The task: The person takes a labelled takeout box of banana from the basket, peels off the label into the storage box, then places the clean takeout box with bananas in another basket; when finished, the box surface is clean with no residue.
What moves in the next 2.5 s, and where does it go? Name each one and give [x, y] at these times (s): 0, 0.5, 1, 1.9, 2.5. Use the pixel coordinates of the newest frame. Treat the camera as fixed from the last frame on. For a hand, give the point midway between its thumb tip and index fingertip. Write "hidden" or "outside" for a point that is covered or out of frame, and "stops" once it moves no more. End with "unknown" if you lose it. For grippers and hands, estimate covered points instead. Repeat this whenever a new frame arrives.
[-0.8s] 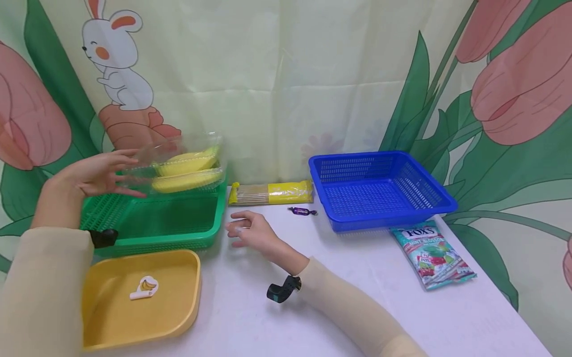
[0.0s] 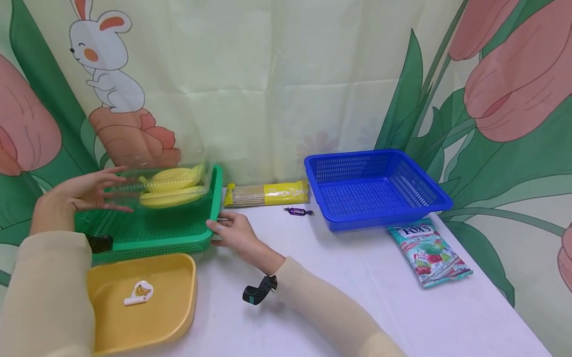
clear plastic takeout box of bananas: [166, 183] [169, 193] [169, 198] [169, 205] [170, 208]
left hand: [127, 170] [130, 179] [131, 185] [129, 192] [130, 196]

